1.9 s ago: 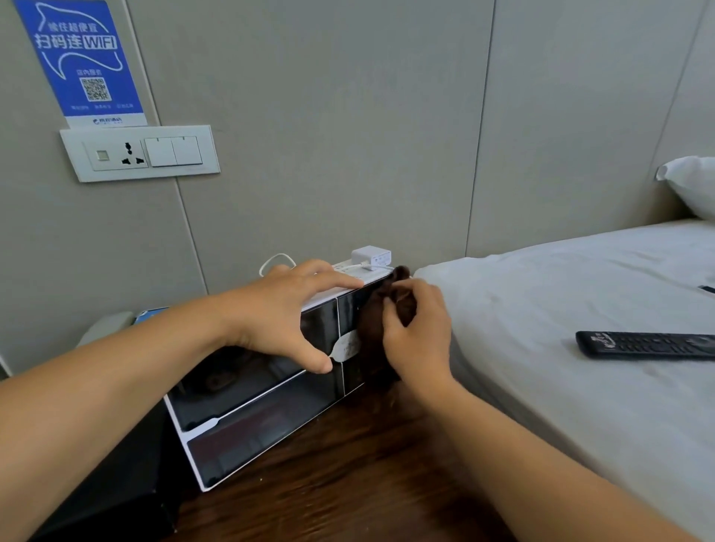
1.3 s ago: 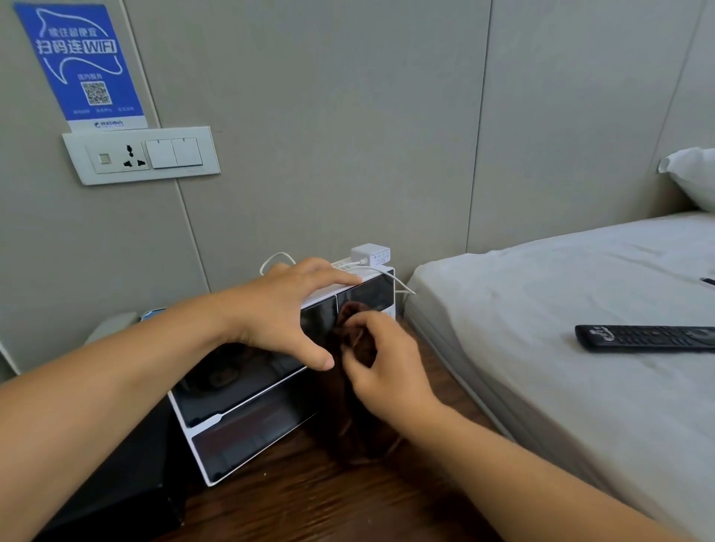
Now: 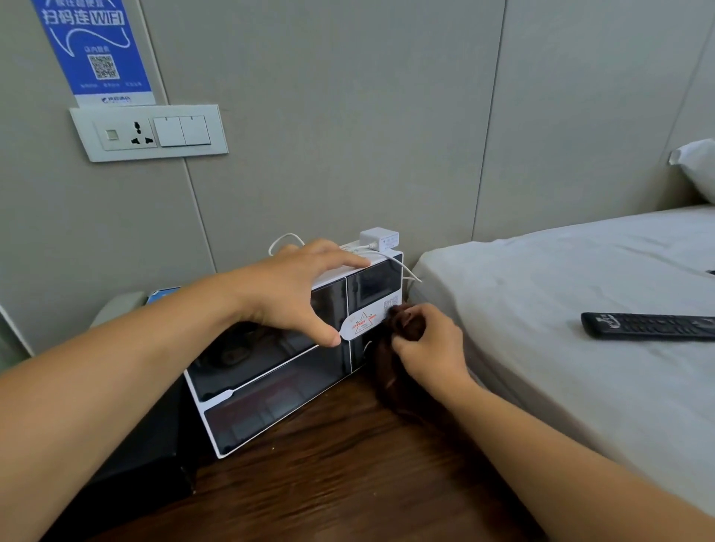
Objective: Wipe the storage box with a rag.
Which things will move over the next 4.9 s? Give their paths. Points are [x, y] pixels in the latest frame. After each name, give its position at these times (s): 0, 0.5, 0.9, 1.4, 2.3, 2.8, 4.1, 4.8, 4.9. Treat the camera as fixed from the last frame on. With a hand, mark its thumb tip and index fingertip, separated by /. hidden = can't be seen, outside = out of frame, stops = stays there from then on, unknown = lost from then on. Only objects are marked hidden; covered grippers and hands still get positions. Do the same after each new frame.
dark brown rag: [394, 363] [370, 392] [362, 393] [371, 407] [439, 368] [458, 349] [470, 384] [365, 261] [371, 284]
white power adapter with cable: [378, 240] [378, 240] [378, 240] [378, 240] [378, 240] [409, 254] [346, 431] [352, 440] [352, 440]
left hand: [338, 342]/[372, 262] [339, 341]/[370, 262] [340, 340]/[370, 261] [340, 339]/[371, 262] [330, 329]/[369, 232] [338, 265]/[352, 241] [328, 456]/[318, 410] [235, 356]/[220, 262] [234, 358]/[214, 263]
right hand: [395, 340]/[399, 324] [371, 370]/[367, 350] [366, 380]/[356, 364] [365, 376]/[359, 357] [440, 345]/[431, 337] [465, 313]/[458, 301] [447, 345]/[429, 323] [357, 248]/[343, 241] [333, 264]/[318, 257]

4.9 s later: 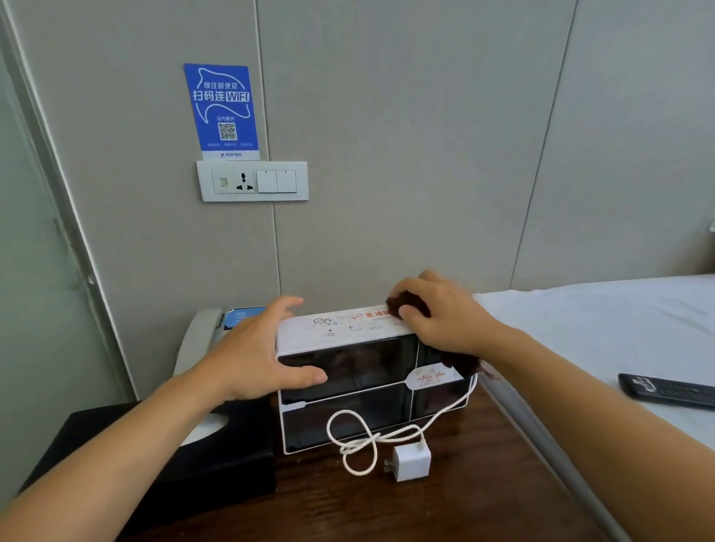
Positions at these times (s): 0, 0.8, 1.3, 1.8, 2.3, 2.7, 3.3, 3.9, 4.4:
white storage box with dark front panels: [372, 371] [379, 373] [370, 371] [371, 375] [387, 377] [402, 378] [395, 396] [403, 399] [408, 405]
dark brown rag: [433, 330] [342, 378] [456, 336] [402, 345] [517, 362] [537, 393] [522, 398] [512, 407] [508, 406]
left hand: [324, 380]/[306, 298] [324, 380]/[314, 317] [327, 381]/[297, 300] [325, 378]/[291, 297] [313, 385]/[325, 316] [498, 382]/[472, 318] [488, 410]/[503, 321] [490, 421]/[510, 331] [483, 422]/[510, 334]
right hand: [403, 309]/[389, 301] [299, 326]/[296, 319] [422, 299]/[417, 297] [364, 312]/[357, 308] [505, 306]/[491, 306] [554, 326]/[555, 324] [519, 382]/[518, 361] [510, 397]/[502, 384] [512, 412]/[502, 387]

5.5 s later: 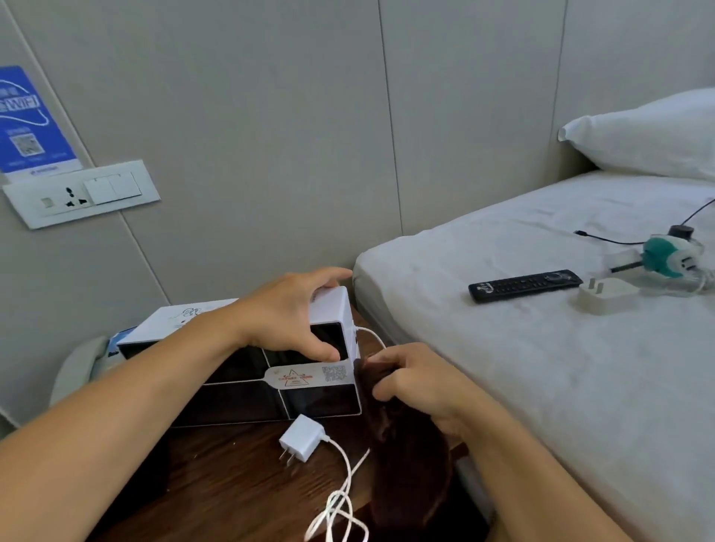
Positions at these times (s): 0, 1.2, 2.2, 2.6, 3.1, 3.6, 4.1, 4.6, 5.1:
white storage box with dark front panels: [248, 360] [281, 389] [153, 428] [132, 429] [87, 439] [68, 407] [87, 396] [124, 405] [138, 439]
dark brown rag: [404, 447] [415, 399] [306, 461] [223, 466] [154, 423] [115, 428] [113, 420] [237, 347] [268, 363]
left hand: [336, 358]/[356, 273] [283, 399]/[364, 339] [41, 528]/[125, 444] [126, 499]/[122, 422] [77, 493]/[60, 417] [97, 500]/[48, 416] [106, 494]/[64, 409] [145, 481]/[109, 408] [75, 485]/[84, 409]
right hand: [383, 398]/[358, 383] [399, 357]/[376, 341] [288, 422]/[274, 391] [208, 438]/[191, 398] [144, 431]/[134, 382] [102, 450]/[84, 414] [102, 437]/[90, 414] [213, 289]/[211, 300] [241, 311]/[245, 320]

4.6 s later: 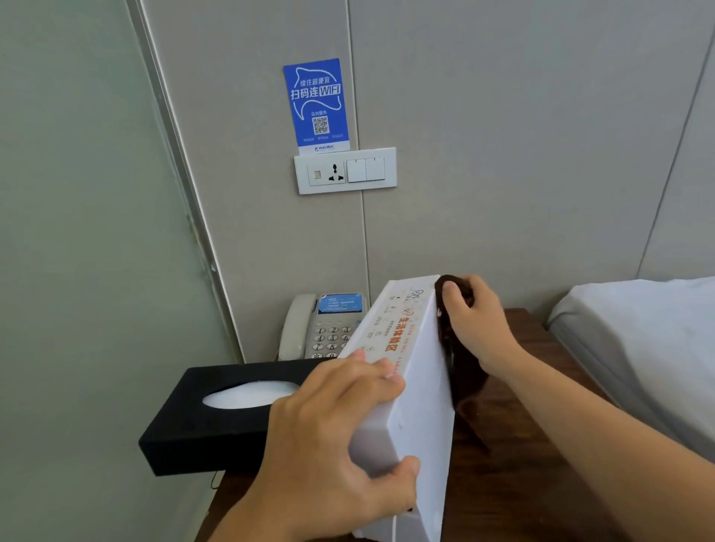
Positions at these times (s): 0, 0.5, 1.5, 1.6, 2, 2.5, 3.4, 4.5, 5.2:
white storage box with dark front panels: [411, 386] [414, 424] [452, 432] [455, 439] [454, 440] [450, 446] [489, 477] [468, 465] [492, 367]
dark brown rag: [458, 352] [504, 387] [479, 493] [516, 441] [503, 419] [506, 441] [646, 430] [639, 450] [566, 410]
white power adapter with cable: [394, 530] [394, 530] [394, 530] [394, 530] [394, 530] [394, 530] [394, 530] outside outside
left hand: [419, 471]/[404, 385] [364, 444]/[372, 373] [396, 462]/[402, 390] [404, 467]/[407, 395] [409, 466]/[413, 391] [409, 470]/[414, 391] outside/[374, 453] outside [435, 276]/[435, 275]
right hand: [447, 286]/[443, 296] [488, 319]/[484, 330] [467, 493]/[477, 462] [506, 403]/[516, 396] [500, 405]/[507, 398] [499, 402]/[505, 396] [555, 429]/[466, 309] [535, 457]/[467, 367] [497, 367]/[534, 317]

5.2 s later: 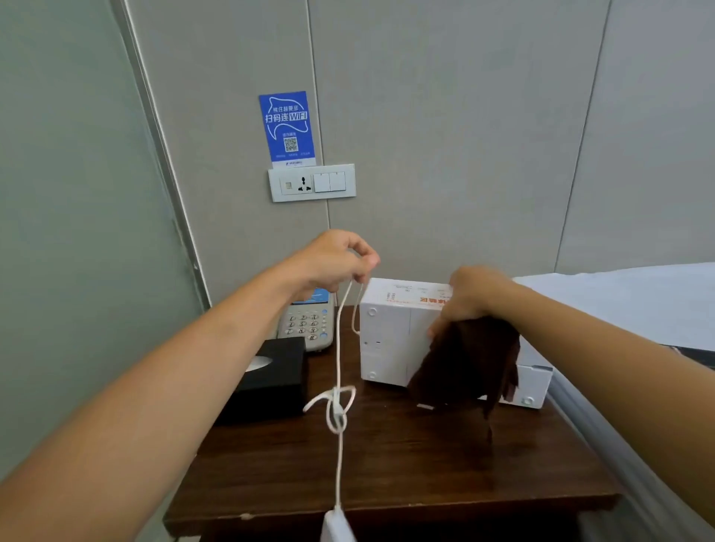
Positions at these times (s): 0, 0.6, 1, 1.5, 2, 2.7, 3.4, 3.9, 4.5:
white storage box with dark front panels: [419, 335] [426, 336] [448, 342] [446, 343] [448, 336] [440, 357] [435, 361] [445, 357] [431, 315]
dark brown rag: [469, 363] [462, 376] [517, 320] [499, 327] [572, 381] [531, 390] [534, 397] [547, 435] [501, 388]
white power adapter with cable: [337, 469] [367, 380] [381, 377] [387, 379] [388, 374] [368, 383] stops
left hand: [370, 264]/[371, 264] [402, 313]/[397, 272] [437, 335]/[426, 270] [432, 329]/[429, 284] [417, 326]/[432, 290] [485, 381]/[518, 312] [521, 358]/[528, 326] [494, 357]/[515, 301] [451, 316]/[456, 257]
right hand: [420, 333]/[452, 298] [427, 331]/[448, 281] [478, 256]/[500, 246] [509, 331]/[496, 293] [580, 375]/[585, 326] [535, 366]/[545, 352] [531, 370]/[536, 365] [554, 382]/[558, 372] [500, 334]/[505, 321]

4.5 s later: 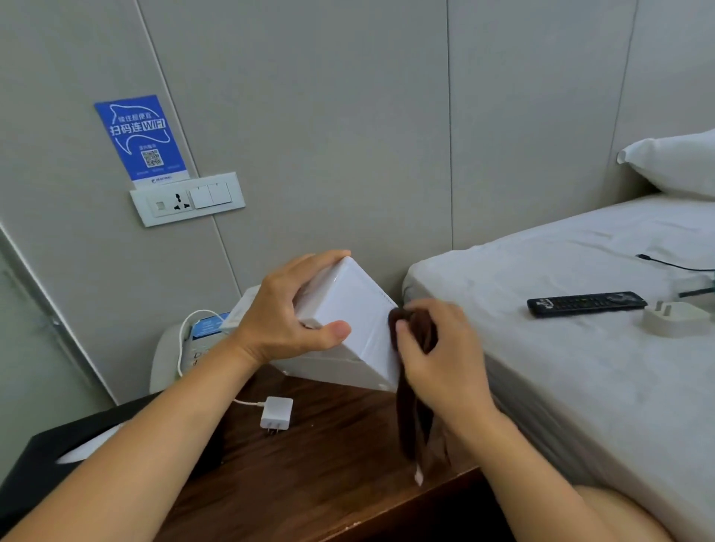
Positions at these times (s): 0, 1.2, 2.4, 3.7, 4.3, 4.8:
white storage box with dark front panels: [330, 324] [338, 325] [345, 334] [369, 366] stops
dark brown rag: [411, 380] [435, 392] [429, 365] [478, 409] [474, 423] [467, 444]
left hand: [348, 321]/[345, 258] [360, 304]/[358, 243] [366, 316]/[366, 252] [411, 384]/[421, 318] [377, 390]/[377, 296] [269, 438]/[291, 382]
right hand: [401, 326]/[404, 313] [399, 355]/[393, 329] [404, 344]/[404, 329] [464, 359]/[461, 350] [451, 379]/[453, 345] [433, 400]/[417, 334]

